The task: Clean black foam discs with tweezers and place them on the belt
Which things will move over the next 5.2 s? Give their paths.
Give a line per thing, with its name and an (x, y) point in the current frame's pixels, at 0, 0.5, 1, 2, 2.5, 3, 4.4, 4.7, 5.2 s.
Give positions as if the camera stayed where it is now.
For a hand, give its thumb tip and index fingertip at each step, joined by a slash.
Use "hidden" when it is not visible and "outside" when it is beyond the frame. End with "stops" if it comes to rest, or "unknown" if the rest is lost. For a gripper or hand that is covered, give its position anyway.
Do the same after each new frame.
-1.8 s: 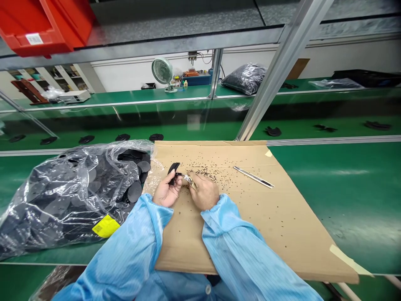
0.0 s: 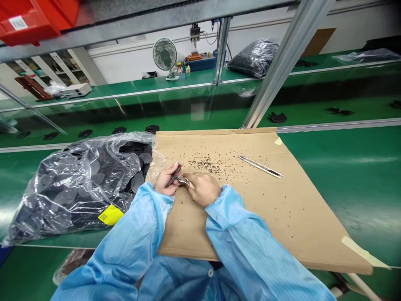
small metal nippers with cream handles: (185, 181) (186, 182) (187, 182) (208, 160) (150, 154) (174, 145) (206, 165) stops
curved black plastic part: (174, 176) (175, 176) (176, 176) hidden hidden (184, 161) (184, 171) stops
black oval foam pad: hidden hidden hidden hidden hidden (177, 139) (186, 168) (187, 169) (185, 166)
right hand: (189, 184)/(183, 179) (191, 185)/(184, 178) (191, 185)/(184, 179) (194, 157)/(196, 154) (149, 162)/(151, 156) (169, 149)/(169, 144) (191, 168)/(194, 161) stops

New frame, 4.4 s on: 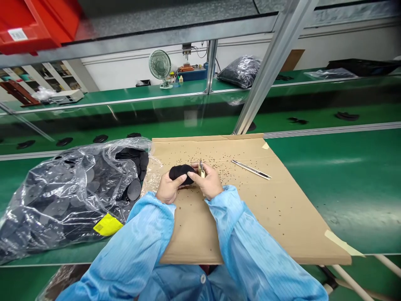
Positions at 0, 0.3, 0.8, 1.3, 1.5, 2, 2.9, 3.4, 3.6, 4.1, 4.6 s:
small metal nippers with cream handles: (202, 170) (202, 170) (201, 171) (199, 177) (198, 178) (211, 166) (228, 175) (224, 171) (217, 170) (199, 167) (183, 180)
curved black plastic part: (180, 176) (181, 177) (181, 175) (182, 174) (182, 174) (175, 157) (162, 134) stops
black oval foam pad: (182, 173) (183, 174) (181, 172) (182, 170) (183, 171) (174, 155) (162, 133) stops
curved black plastic part: (252, 127) (252, 127) (252, 127) hidden hidden hidden (249, 122) (228, 113) (212, 127) (163, 178) (160, 179)
left hand: (187, 175)/(186, 168) (188, 177)/(189, 172) (184, 172)/(183, 168) (182, 172)/(185, 172) (182, 172)/(184, 173) (178, 155)/(175, 150) (236, 128)/(235, 126) (219, 121)/(211, 110) (196, 129)/(192, 121) (166, 165)/(162, 164) (167, 165)/(166, 165)
right hand: (188, 173)/(191, 166) (186, 177)/(192, 168) (186, 175)/(190, 169) (189, 175)/(188, 174) (190, 175)/(188, 177) (202, 165)/(203, 163) (222, 166)/(221, 165) (218, 162)/(220, 162) (212, 163)/(218, 157) (194, 171)/(194, 158) (180, 183)/(179, 174)

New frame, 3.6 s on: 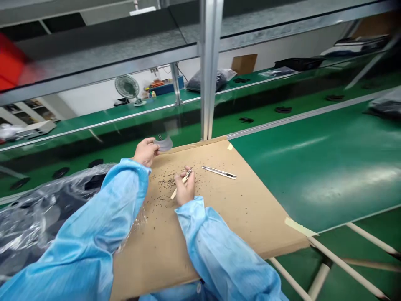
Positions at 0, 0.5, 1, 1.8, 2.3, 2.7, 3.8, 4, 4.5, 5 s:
small metal nippers with cream handles: (184, 181) (163, 183) (152, 198) (158, 192) (158, 194) (157, 199) (152, 204) stops
curved black plastic part: (164, 144) (128, 200) (129, 202) (135, 198) (141, 196) (144, 193) (134, 203) stops
left hand: (160, 145)/(156, 138) (132, 186)/(131, 185) (133, 186)/(134, 186) (139, 193)/(136, 185) (140, 192)/(140, 184) (145, 194)/(148, 192) (140, 190)/(144, 189) stops
right hand: (176, 175)/(184, 167) (158, 188)/(158, 174) (149, 201)/(147, 192) (152, 195)/(152, 186) (151, 197)/(151, 185) (153, 200)/(149, 197) (150, 206)/(147, 201) (149, 206)/(147, 204) (153, 206)/(150, 205) (154, 206)/(149, 205)

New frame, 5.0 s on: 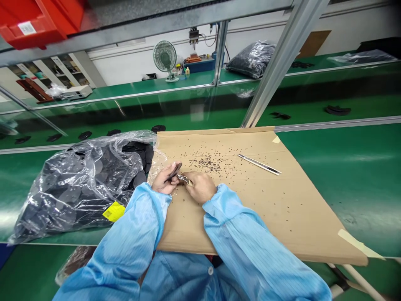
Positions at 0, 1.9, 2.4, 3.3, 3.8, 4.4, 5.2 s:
small metal nippers with cream handles: (185, 180) (147, 160) (155, 149) (201, 165) (200, 165) (196, 167) (193, 170)
curved black plastic part: (174, 172) hidden hidden (176, 164) (179, 168) stops
black oval foam pad: hidden hidden (140, 156) (186, 163) (179, 165) (177, 166) (176, 164)
right hand: (187, 182)/(181, 179) (151, 162)/(147, 162) (158, 153)/(154, 152) (191, 165)/(195, 168) (190, 166)/(193, 169) (185, 169)/(187, 165) (185, 169)/(183, 167)

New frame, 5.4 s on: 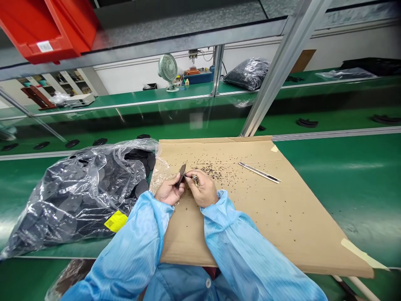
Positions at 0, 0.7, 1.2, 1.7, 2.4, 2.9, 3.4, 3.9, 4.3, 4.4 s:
small metal nippers with cream handles: (195, 179) (196, 179) (197, 193) (198, 192) (199, 193) (201, 187) (205, 192) stops
curved black plastic part: (181, 176) (175, 175) (175, 182) (178, 184) (173, 171) (170, 152) (168, 136) stops
black oval foam pad: (182, 172) (173, 172) (175, 179) (178, 181) (173, 169) (170, 150) (168, 135) stops
left hand: (181, 174)/(184, 174) (176, 173)/(174, 170) (174, 184)/(169, 177) (176, 187)/(171, 179) (174, 170)/(169, 163) (178, 133)/(172, 123) (211, 178)/(202, 165) (207, 179)/(200, 167) stops
right hand: (188, 177)/(185, 177) (184, 178)/(184, 179) (186, 185)/(184, 183) (188, 185)/(186, 183) (189, 177)/(186, 174) (195, 171)/(193, 169) (198, 170)/(200, 171) (197, 172)/(199, 174) stops

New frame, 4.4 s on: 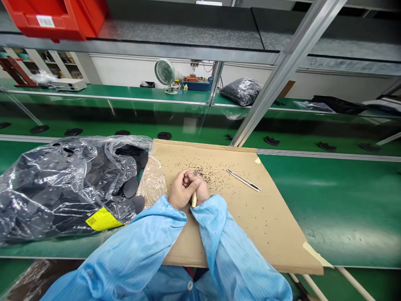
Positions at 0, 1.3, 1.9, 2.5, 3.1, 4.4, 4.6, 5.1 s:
left hand: (198, 182)/(192, 171) (197, 180)/(192, 172) (196, 180)/(192, 170) (197, 180)/(192, 171) (193, 178)/(191, 171) (191, 175)/(192, 172) stops

